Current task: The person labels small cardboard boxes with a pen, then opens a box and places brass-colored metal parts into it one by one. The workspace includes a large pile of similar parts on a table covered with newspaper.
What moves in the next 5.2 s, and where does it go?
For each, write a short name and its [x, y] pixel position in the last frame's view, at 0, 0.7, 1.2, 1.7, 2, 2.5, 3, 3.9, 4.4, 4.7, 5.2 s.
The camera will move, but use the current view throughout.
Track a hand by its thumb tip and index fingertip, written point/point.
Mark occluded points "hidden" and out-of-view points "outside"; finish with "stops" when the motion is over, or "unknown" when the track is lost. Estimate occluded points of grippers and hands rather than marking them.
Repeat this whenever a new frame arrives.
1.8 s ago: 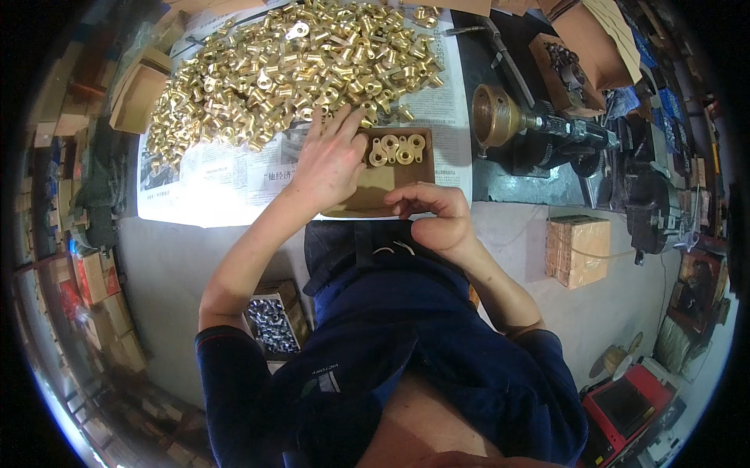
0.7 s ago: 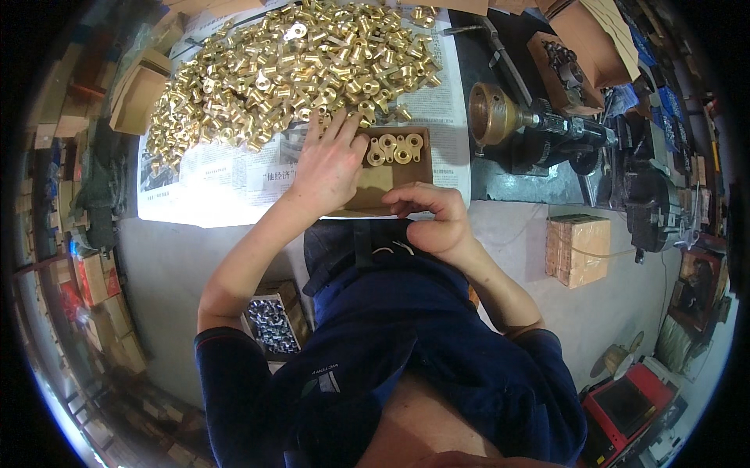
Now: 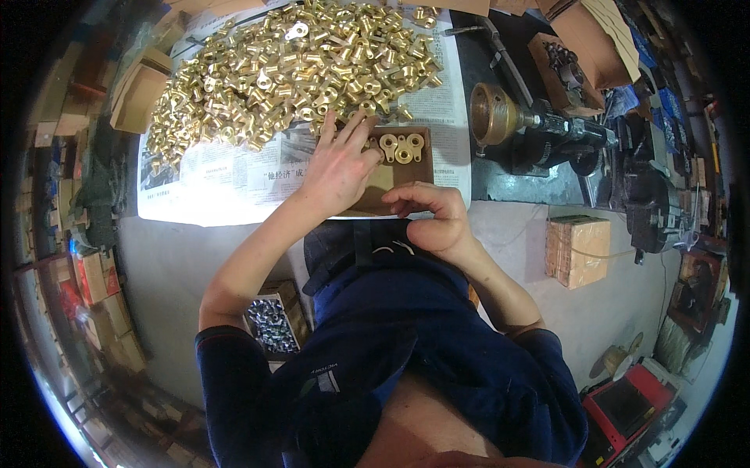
brass flanged bushing: [388, 143] [388, 143] [388, 143] [388, 143] [388, 142] [387, 142] [383, 140] [357, 144] [382, 143] stops
left hand: [370, 167]/[369, 158] [361, 167]/[367, 157] [358, 173]/[364, 166] [368, 172]/[369, 160] [383, 166]/[386, 142] [384, 166]/[382, 143] [381, 164]/[378, 142] [321, 164]/[320, 156] [371, 171]/[375, 161] [382, 162]/[378, 153] [376, 170]/[375, 157]
right hand: [410, 225]/[387, 200] [410, 226]/[388, 200] [409, 226]/[388, 199] [410, 226]/[388, 200] [410, 226]/[388, 200] [409, 227]/[387, 200] [409, 227]/[387, 201] [398, 197]/[378, 165] [429, 188]/[410, 155] [424, 208]/[414, 178] [407, 207]/[407, 183]

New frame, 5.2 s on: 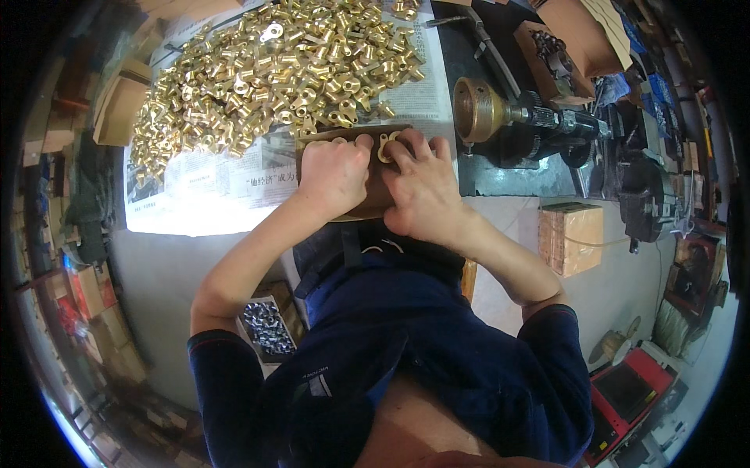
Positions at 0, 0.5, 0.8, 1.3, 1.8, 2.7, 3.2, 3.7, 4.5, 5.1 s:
left hand: [360, 170]/[358, 156] [363, 166]/[362, 152] [364, 167]/[366, 152] [364, 164]/[366, 151] [363, 165]/[367, 151] [368, 163]/[368, 143] [346, 178]/[348, 164] [346, 178]/[353, 165] [358, 173]/[360, 166] [355, 174]/[360, 164]
right hand: [393, 207]/[393, 182] [391, 207]/[393, 181] [389, 208]/[394, 181] [389, 209]/[396, 183] [387, 212]/[394, 181] [389, 211]/[390, 179] [410, 224]/[395, 183] [414, 227]/[401, 184] [418, 231]/[403, 191] [417, 233]/[404, 194]

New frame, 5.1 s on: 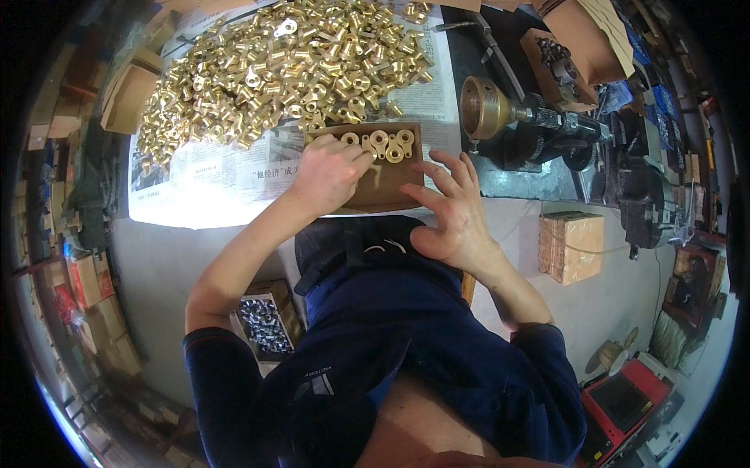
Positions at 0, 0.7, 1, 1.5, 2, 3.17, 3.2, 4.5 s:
left hand: [360, 171]/[366, 161] [355, 160]/[351, 148] [346, 165]/[349, 143] [347, 161]/[344, 151] [352, 163]/[350, 148] [332, 169]/[332, 164] [333, 168]/[333, 164] [314, 166]/[318, 152]

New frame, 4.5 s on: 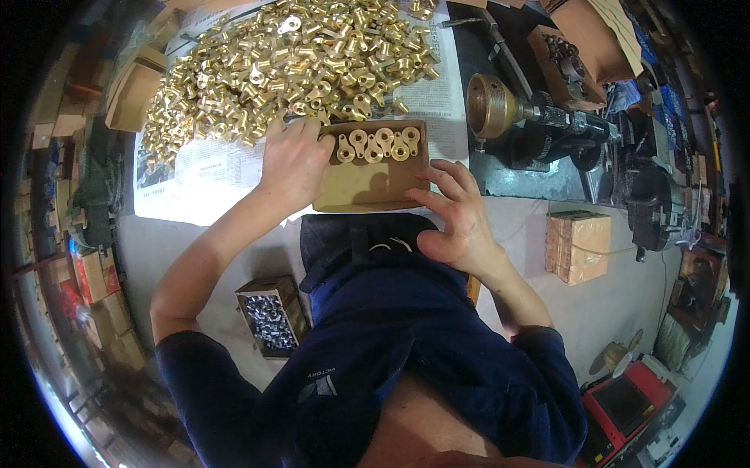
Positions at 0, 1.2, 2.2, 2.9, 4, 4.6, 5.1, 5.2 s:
left hand: [319, 164]/[323, 149] [329, 164]/[331, 143] [328, 161]/[332, 139] [297, 111]/[295, 98] [273, 62]/[261, 71] [267, 61]/[265, 69] [266, 68]/[267, 76] [270, 70]/[271, 80]
right hand: [425, 236]/[415, 195] [429, 235]/[416, 195] [434, 233]/[418, 192] [440, 223]/[419, 183] [436, 225]/[413, 183] stops

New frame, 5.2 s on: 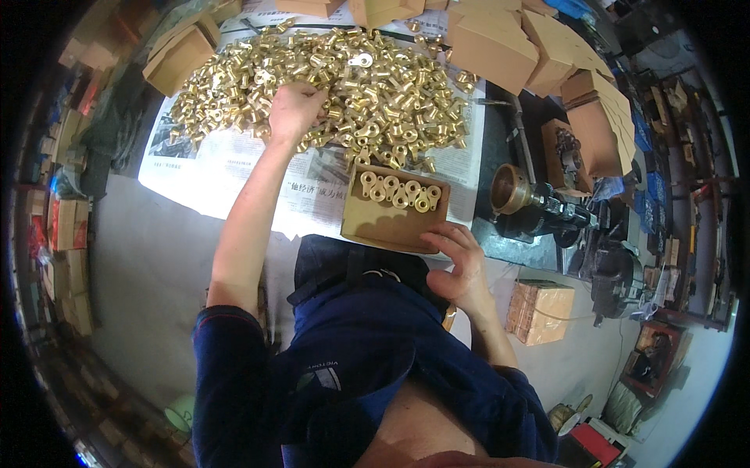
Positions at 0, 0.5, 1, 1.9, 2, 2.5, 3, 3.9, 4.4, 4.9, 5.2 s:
brass flanged bushing: hidden hidden [381, 195] [385, 250] [386, 248] [352, 204] [357, 202] stops
left hand: [325, 92]/[321, 101] [328, 101]/[322, 97] [361, 202]/[373, 193] [369, 264]/[375, 251] [370, 261]/[375, 248] [346, 213]/[349, 201] [349, 211]/[354, 196] [347, 209]/[352, 198] [346, 207]/[355, 196] [350, 207]/[361, 166] [347, 206]/[367, 153]
right hand: [435, 273]/[428, 237] [433, 272]/[424, 235] [421, 253]/[390, 219] [408, 260]/[413, 254] [405, 255]/[411, 251] [427, 243]/[413, 232] [409, 250]/[400, 238] [389, 226]/[379, 206] [389, 229]/[380, 210] stops

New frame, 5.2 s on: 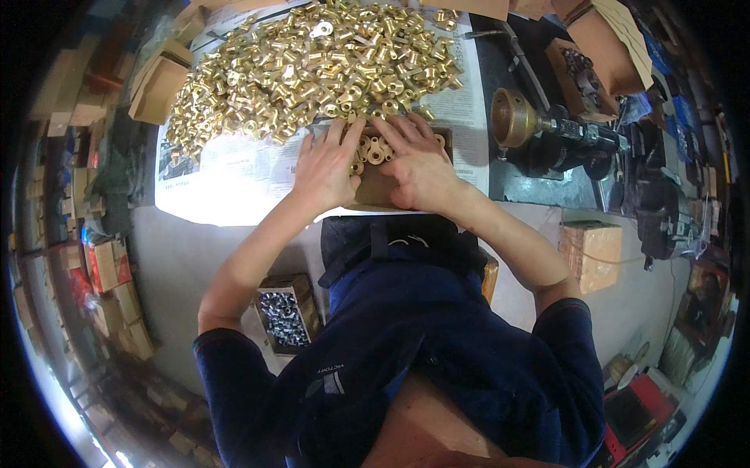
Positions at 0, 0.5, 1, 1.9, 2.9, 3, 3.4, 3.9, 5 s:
left hand: [352, 176]/[357, 118] [353, 183]/[361, 128] [353, 178]/[358, 132] [350, 168]/[356, 133] [352, 166]/[354, 129] [353, 168]/[353, 129] [354, 168]/[354, 131] [354, 169]/[356, 133] [393, 163]/[407, 124]
right hand: [400, 189]/[389, 175] [400, 191]/[388, 176] [396, 188]/[393, 175] [395, 184]/[385, 173] [410, 184]/[404, 172] [419, 182]/[415, 171] [418, 183]/[416, 174] [416, 177]/[419, 165] [438, 179]/[434, 171]

